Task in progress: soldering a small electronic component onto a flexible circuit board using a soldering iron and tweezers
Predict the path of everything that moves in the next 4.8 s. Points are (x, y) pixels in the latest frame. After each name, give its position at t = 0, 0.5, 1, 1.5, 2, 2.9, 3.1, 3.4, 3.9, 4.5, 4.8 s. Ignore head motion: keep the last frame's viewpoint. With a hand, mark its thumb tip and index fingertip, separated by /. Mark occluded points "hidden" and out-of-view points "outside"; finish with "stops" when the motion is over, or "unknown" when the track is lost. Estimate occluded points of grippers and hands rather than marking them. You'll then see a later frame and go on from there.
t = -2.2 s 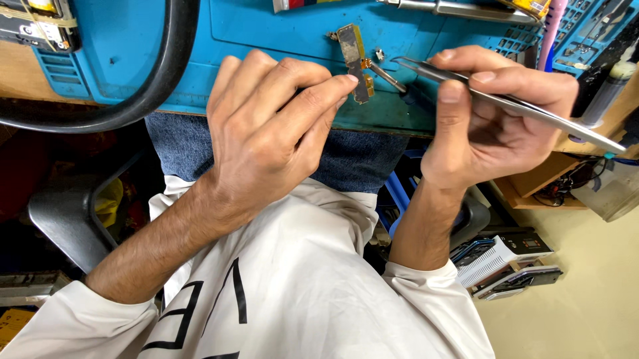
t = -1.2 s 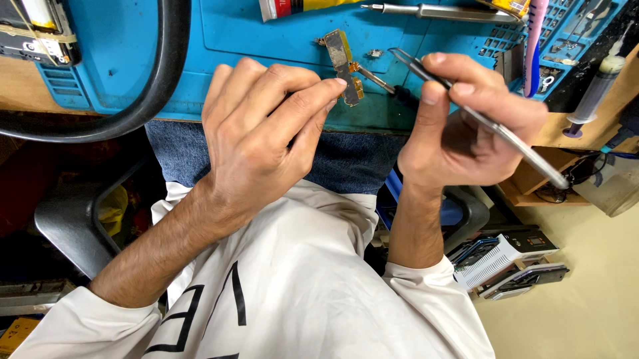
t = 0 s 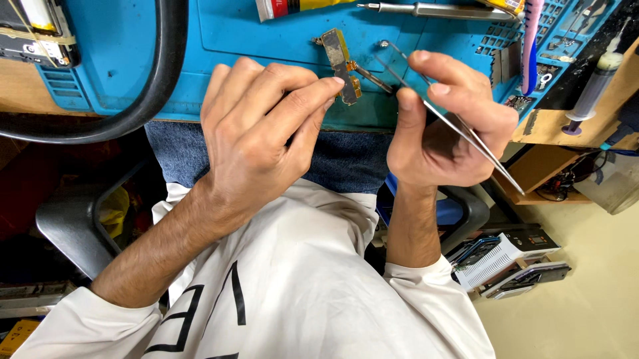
curved metal tweezers: (454, 122) (470, 112) (479, 112) (472, 117) (487, 118) (475, 115) (470, 113) (472, 111) (482, 118) (472, 110) (470, 110)
tiny silver connector component: (383, 44) (381, 46) (376, 55) (376, 55) (376, 55) (376, 55) (376, 55) (374, 58) (373, 67) (356, 65) (355, 65)
right hand: (414, 87)/(446, 96) (425, 89)/(461, 90) (439, 83)/(469, 93) (429, 85)/(455, 97) (441, 90)/(475, 96) (423, 99)/(456, 93) (418, 99)/(451, 94) (419, 96)/(451, 90) (427, 108)/(463, 100) (411, 98)/(452, 93) (411, 98)/(445, 93)

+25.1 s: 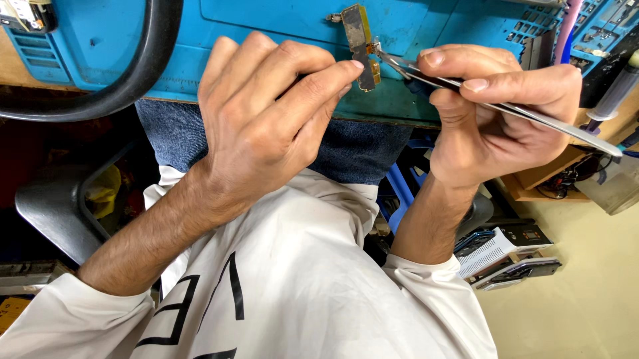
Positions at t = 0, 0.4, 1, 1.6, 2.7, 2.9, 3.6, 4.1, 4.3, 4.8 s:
curved metal tweezers: (501, 106) (500, 104) (500, 104) (502, 105) (515, 104) (511, 104) stops
right hand: (442, 88)/(474, 84) (442, 86)/(477, 85) (441, 88)/(474, 85) (443, 89)/(476, 84) (455, 85)/(492, 86) (454, 85)/(488, 86) (446, 86)/(482, 87) stops

